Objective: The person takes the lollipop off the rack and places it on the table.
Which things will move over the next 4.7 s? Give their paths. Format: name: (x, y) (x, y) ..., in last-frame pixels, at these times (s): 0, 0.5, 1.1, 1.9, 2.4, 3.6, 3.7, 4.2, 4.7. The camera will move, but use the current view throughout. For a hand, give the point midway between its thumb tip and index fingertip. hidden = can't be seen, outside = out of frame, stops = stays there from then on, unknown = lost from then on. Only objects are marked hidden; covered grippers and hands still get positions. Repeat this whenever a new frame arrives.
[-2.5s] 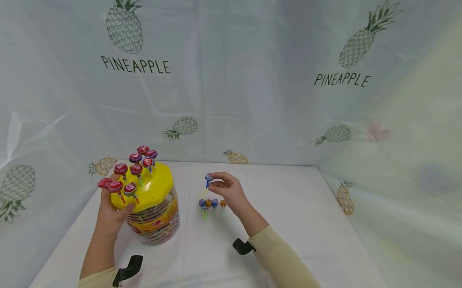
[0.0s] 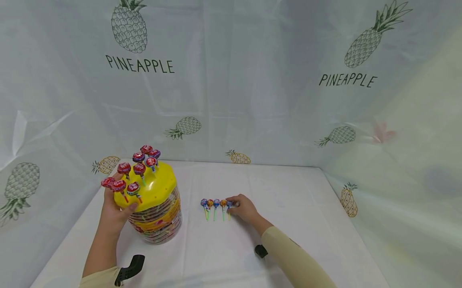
purple lollipop: (155, 154) (155, 154) (155, 154) (155, 154) (155, 154) (155, 154) (155, 154) (156, 155) (192, 162)
right hand: (227, 208) (227, 208) (227, 204) (203, 211) (203, 212) (163, 167) (158, 167) (154, 164) (190, 168)

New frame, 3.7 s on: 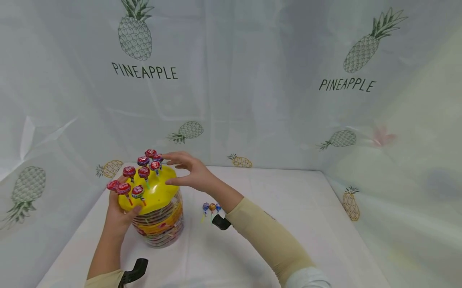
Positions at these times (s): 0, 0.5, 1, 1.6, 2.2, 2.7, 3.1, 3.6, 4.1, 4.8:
purple lollipop: (159, 158) (160, 158) (194, 165) (224, 193) (239, 208) stops
right hand: (162, 170) (158, 167) (193, 171) (224, 197) (237, 211) stops

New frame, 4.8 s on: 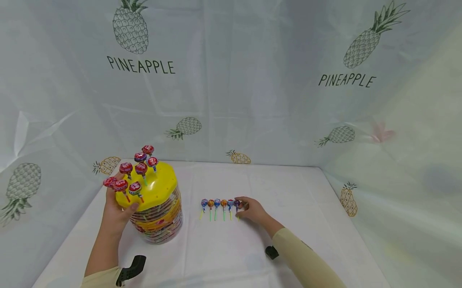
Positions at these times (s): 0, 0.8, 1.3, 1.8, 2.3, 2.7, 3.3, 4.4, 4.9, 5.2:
blue and pink lollipop: (152, 163) (152, 163) (152, 163) (152, 163) (152, 163) (151, 164) (185, 163) (234, 205) (242, 207) (243, 207)
right hand: (236, 210) (235, 200) (208, 180) (172, 171) (155, 174) (152, 175) (184, 172) (235, 207) (242, 208) (243, 209)

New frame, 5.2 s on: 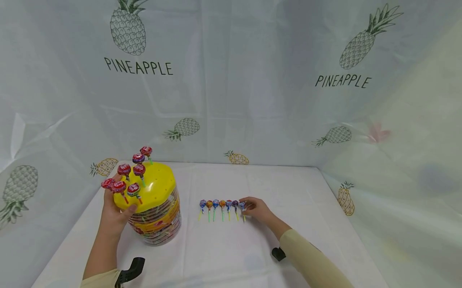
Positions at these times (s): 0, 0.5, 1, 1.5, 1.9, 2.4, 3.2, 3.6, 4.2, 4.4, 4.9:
green lollipop with orange stick: (134, 191) (134, 191) (134, 191) (134, 191) (134, 191) (134, 191) (134, 191) (155, 188) (179, 182) (189, 185) (199, 202)
left hand: (124, 186) (126, 187) (124, 187) (125, 187) (124, 187) (130, 191) (138, 194) (139, 193) (139, 194) (139, 195) (140, 190)
right hand: (241, 210) (240, 210) (240, 209) (241, 208) (241, 197) (223, 182) (166, 187) (155, 188) (177, 183) (188, 186) (197, 203)

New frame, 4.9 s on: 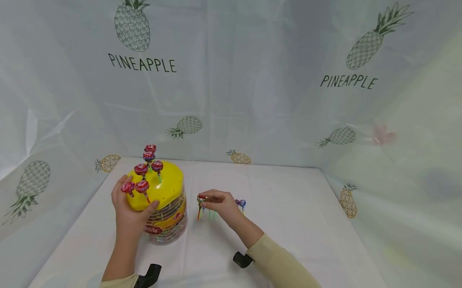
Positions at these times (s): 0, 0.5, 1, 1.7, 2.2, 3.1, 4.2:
green lollipop with orange stick: (201, 202) (200, 215) (198, 224) stops
right hand: (199, 202) (200, 217) (197, 224) (199, 229) (202, 225) (198, 225) (173, 177)

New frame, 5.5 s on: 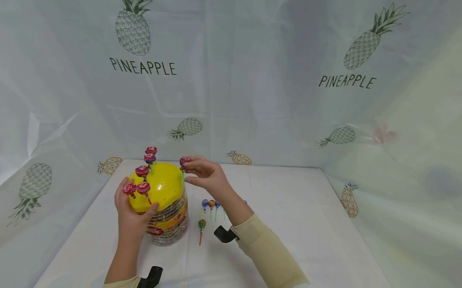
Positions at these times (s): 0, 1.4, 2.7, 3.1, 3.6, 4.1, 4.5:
red lollipop with green stick: (185, 164) (211, 209) (210, 224) stops
right hand: (183, 175) (207, 217) (207, 231) (208, 230) (203, 201) (183, 182) (162, 178)

